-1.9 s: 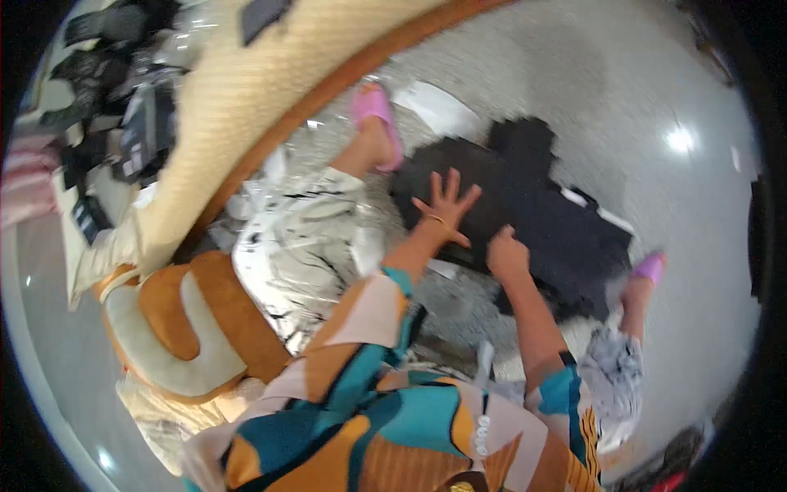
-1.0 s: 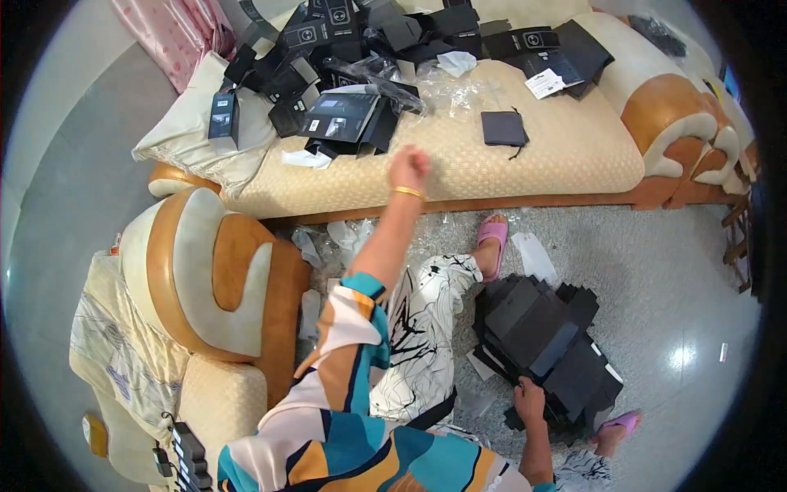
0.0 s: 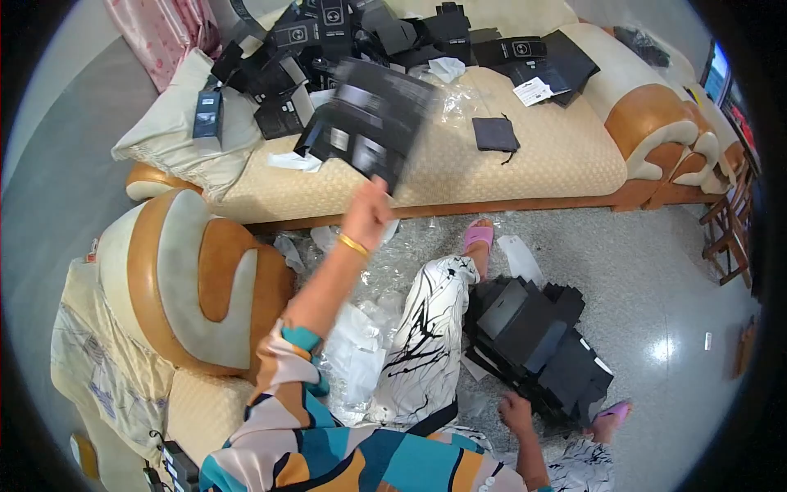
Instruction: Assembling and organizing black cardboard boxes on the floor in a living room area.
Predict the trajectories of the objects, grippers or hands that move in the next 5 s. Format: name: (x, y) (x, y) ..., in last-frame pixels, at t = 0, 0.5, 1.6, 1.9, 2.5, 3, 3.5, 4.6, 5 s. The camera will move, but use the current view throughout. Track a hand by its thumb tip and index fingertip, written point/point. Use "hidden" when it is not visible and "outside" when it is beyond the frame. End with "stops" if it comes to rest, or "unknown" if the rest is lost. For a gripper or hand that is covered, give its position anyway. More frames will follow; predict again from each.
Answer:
black printed cardboard sleeve with white inside: (375, 121) (582, 361) (565, 405) (566, 395) (574, 395) (571, 379) (581, 412) (617, 426) (596, 416)
left hand: (383, 184)/(378, 199) (531, 389)/(516, 398) (497, 364)/(509, 365) (493, 364)/(506, 357) (511, 430)/(521, 360) (528, 396)/(533, 356) (520, 403)/(533, 388) (530, 393)/(568, 379) (545, 379)/(553, 356)
right hand: (504, 403)/(504, 397) (621, 403)/(614, 379) (562, 444)/(562, 408) (572, 416)/(584, 388) (560, 407)/(566, 384) (560, 407)/(567, 386) (506, 435)/(585, 410) (578, 429)/(620, 424) (575, 428)/(601, 412)

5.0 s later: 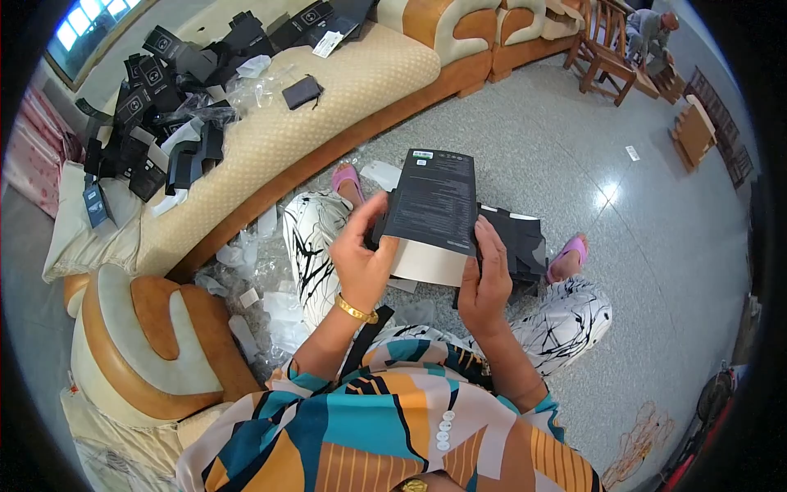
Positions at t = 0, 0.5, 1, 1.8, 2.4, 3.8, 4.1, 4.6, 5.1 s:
black printed cardboard sleeve with white inside: (433, 212) (437, 233) (438, 266) (452, 281) (442, 284) (463, 242) (458, 244) (442, 287) (448, 288)
left hand: (393, 224)/(384, 202) (408, 256)/(417, 241) (429, 278)/(437, 270) (423, 293)/(433, 286) (423, 303)/(434, 298) (440, 270)/(433, 241) (442, 278)/(447, 248) (427, 292)/(441, 275) (435, 293)/(446, 283)
right hand: (473, 256)/(483, 224) (432, 277)/(442, 242) (440, 281)/(440, 279) (436, 305)/(440, 298) (440, 317)/(445, 315) (477, 280)/(481, 259) (455, 280)/(469, 250) (459, 302)/(459, 285) (464, 303)/(466, 300)

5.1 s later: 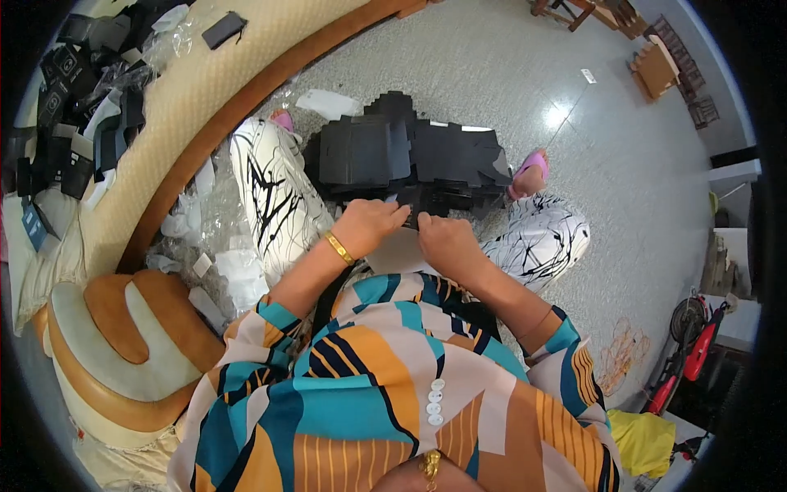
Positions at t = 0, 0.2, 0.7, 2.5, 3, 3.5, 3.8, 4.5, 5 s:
black printed cardboard sleeve with white inside: (408, 219) (409, 236) (411, 254) (397, 184) (375, 187) (382, 152) (382, 142) (434, 129) (435, 167)
left hand: (395, 226)/(405, 213) (403, 225)/(404, 222) (402, 244)/(405, 239) (337, 213)/(346, 178) (288, 188)/(286, 168) (258, 172)/(253, 156) (283, 159)/(287, 151) (368, 136)/(366, 136) (371, 175)/(365, 178)
right hand: (428, 234)/(430, 230) (419, 230)/(423, 228) (433, 257)/(439, 249) (456, 267)/(459, 198) (460, 262)/(470, 198) (475, 230)/(478, 205) (498, 192)/(485, 191) (500, 161)/(499, 165) (489, 194)/(492, 200)

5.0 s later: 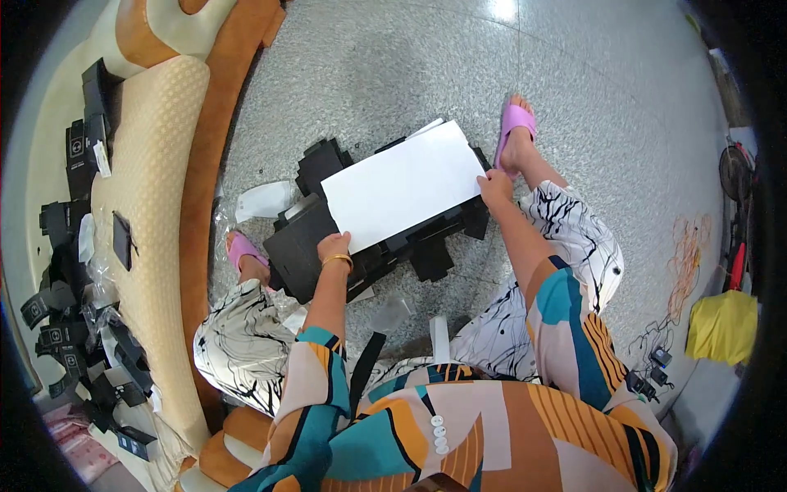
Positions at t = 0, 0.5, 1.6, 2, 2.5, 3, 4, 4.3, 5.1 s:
left hand: (347, 233)/(344, 236) (354, 237)/(350, 246) (358, 239)/(344, 245) (317, 217)/(305, 226) (236, 293)/(241, 285) (223, 299)/(230, 302) (214, 295)/(222, 298) (221, 298)/(225, 298) (210, 313)/(218, 313)
right hand: (479, 178)/(485, 181) (478, 185)/(488, 186) (483, 178)/(497, 184) (492, 160)/(502, 156) (561, 168)/(568, 161) (561, 167)/(565, 162) (553, 163)/(556, 157) stops

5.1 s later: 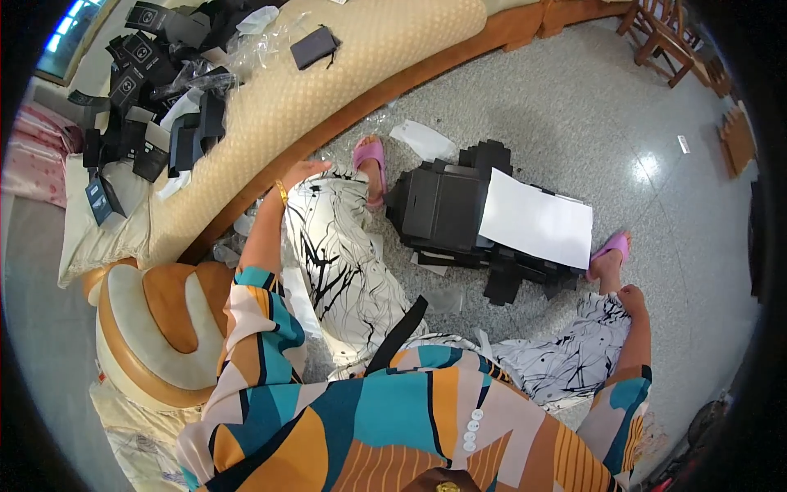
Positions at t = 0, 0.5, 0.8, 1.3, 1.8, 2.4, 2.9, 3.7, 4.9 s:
black cardboard insert with slot and tabs: (195, 133) (195, 133) (195, 133) (191, 136) (183, 127) (213, 68) (550, 241) (567, 278) (563, 288)
left hand: (328, 166)/(329, 173) (319, 162)/(322, 165) (326, 167)/(320, 176) (203, 143)/(219, 141) (197, 144)/(200, 154) (244, 140)/(247, 161) (460, 264)/(457, 275) (444, 271)/(498, 257) (475, 288)/(492, 254)
right hand: (619, 293)/(622, 292) (619, 288)/(622, 290) (621, 291)/(625, 292) (624, 291)/(626, 290) (613, 288)/(614, 284) (590, 270)/(591, 264) (544, 338)/(566, 242) (563, 353)/(572, 284) (561, 263)/(558, 252)

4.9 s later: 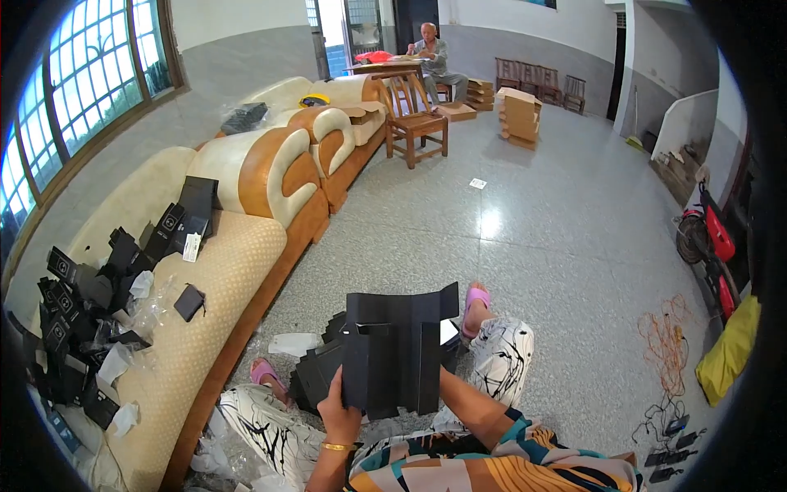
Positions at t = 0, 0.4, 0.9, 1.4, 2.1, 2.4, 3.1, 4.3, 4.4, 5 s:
black cardboard insert with slot and tabs: (393, 349) (324, 341) (359, 347) (356, 348) (372, 338) (368, 341) (368, 334) (352, 301) (358, 308) (360, 310)
left hand: (352, 391)/(338, 365) (317, 384)/(301, 361) (319, 395)/(313, 362) (310, 392)/(306, 360) (344, 375)/(351, 366) (322, 371)/(335, 364) (353, 383)/(348, 369) (320, 354)/(328, 346) (331, 357)/(338, 349) (290, 372)/(301, 352)
right hand: (403, 343)/(398, 340) (395, 330)/(390, 319) (385, 345)/(388, 322) (399, 352)/(389, 338) (403, 336)/(398, 330) (395, 338)/(387, 332) (403, 327)/(392, 324) (414, 336)/(379, 331) (375, 352)/(367, 340) (395, 338)/(389, 328)

